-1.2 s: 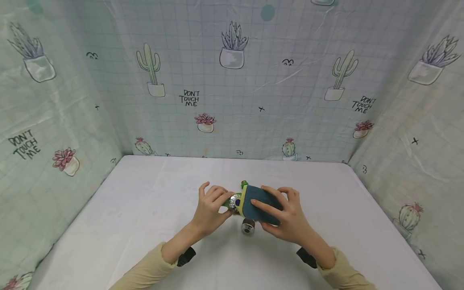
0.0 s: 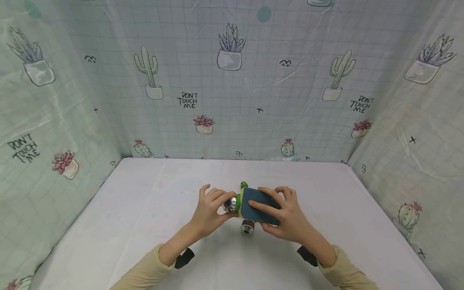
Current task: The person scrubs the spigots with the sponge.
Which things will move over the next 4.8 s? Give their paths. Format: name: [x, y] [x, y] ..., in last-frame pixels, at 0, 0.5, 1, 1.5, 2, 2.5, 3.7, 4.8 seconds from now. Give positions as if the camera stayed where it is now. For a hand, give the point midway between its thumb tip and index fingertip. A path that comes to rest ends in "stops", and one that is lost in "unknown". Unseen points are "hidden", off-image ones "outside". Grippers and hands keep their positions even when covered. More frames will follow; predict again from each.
blue and yellow sponge: [260, 206] [269, 205] [270, 205] [265, 205] [258, 205] [259, 204] [257, 205] [265, 205]
right hand: [253, 213] [261, 212] [263, 211] [259, 212] [250, 212] [252, 213] [249, 213] [259, 214]

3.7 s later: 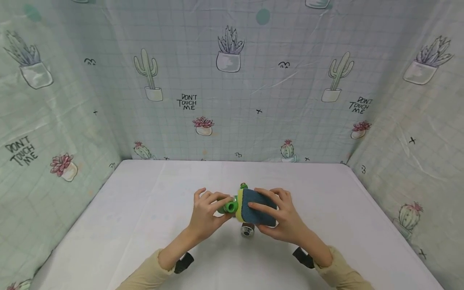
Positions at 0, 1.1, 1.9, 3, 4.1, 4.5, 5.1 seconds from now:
blue and yellow sponge: [257, 207] [266, 208] [255, 205] [274, 203] stops
green spigot: [229, 206] [229, 206] [226, 204] [213, 196] [201, 198] [208, 197] [214, 198]
left hand: [232, 208] [229, 206] [230, 207] [210, 198] [201, 190] [207, 191] [213, 196]
right hand: [250, 215] [259, 216] [247, 214] [268, 209] [273, 208] unknown

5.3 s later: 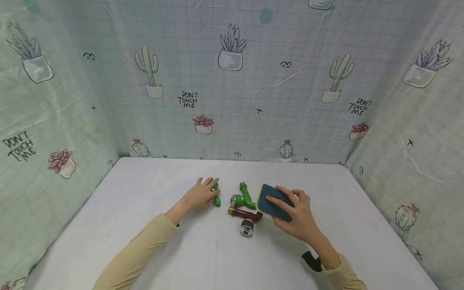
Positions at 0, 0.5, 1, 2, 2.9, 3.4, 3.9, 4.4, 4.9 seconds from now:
blue and yellow sponge: [275, 201] [275, 202] [279, 204] [287, 208] [287, 209] [285, 208] [275, 208] [268, 208] [261, 207]
brown spigot: [246, 218] [246, 218] [246, 218] [250, 219] [250, 218] [241, 208] [233, 202] [232, 202] [236, 204]
left hand: [215, 196] [216, 197] [225, 197] [249, 226] [251, 223] [243, 212] [237, 204] [235, 203] [238, 207]
right hand: [269, 208] [268, 209] [273, 208] [281, 213] [281, 214] [279, 213] [270, 215] [262, 215] [254, 215]

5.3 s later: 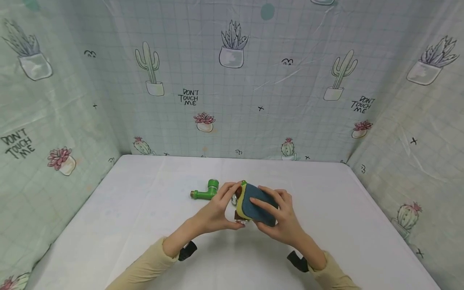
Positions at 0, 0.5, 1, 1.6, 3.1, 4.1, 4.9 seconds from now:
blue and yellow sponge: [258, 204] [260, 203] [272, 202] [266, 202] [268, 202] [275, 200] [265, 209]
right hand: [252, 212] [255, 209] [266, 209] [259, 208] [262, 208] [269, 206] [260, 216]

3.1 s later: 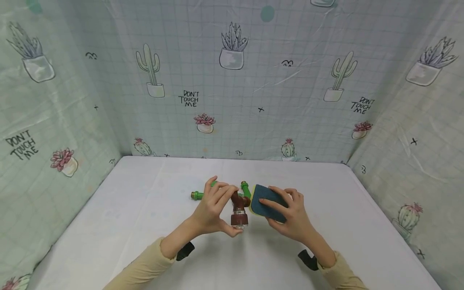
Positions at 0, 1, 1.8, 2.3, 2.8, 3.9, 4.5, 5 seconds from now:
blue and yellow sponge: [269, 203] [275, 201] [265, 210] [260, 211] [265, 213] [260, 214] [266, 212] [264, 211]
right hand: [262, 210] [270, 207] [261, 217] [254, 219] [260, 221] [255, 221] [259, 220] [261, 220]

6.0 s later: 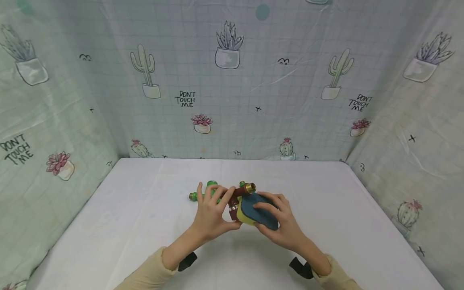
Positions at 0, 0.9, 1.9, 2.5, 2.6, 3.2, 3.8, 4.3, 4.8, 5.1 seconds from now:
blue and yellow sponge: [258, 210] [261, 200] [258, 207] [258, 204] [259, 201] [268, 200] [266, 202] [275, 196] [269, 200] [260, 204]
brown spigot: [236, 198] [240, 204] [236, 210] [237, 207] [239, 207] [238, 205] [244, 206] [241, 202] [242, 207] [239, 211]
left hand: [238, 207] [242, 210] [242, 209] [238, 211] [238, 212] [233, 212] [235, 212] [233, 210] [236, 215] [235, 218]
right hand: [253, 216] [255, 207] [254, 216] [254, 213] [254, 210] [263, 207] [261, 210] [272, 203] [265, 208] [257, 212]

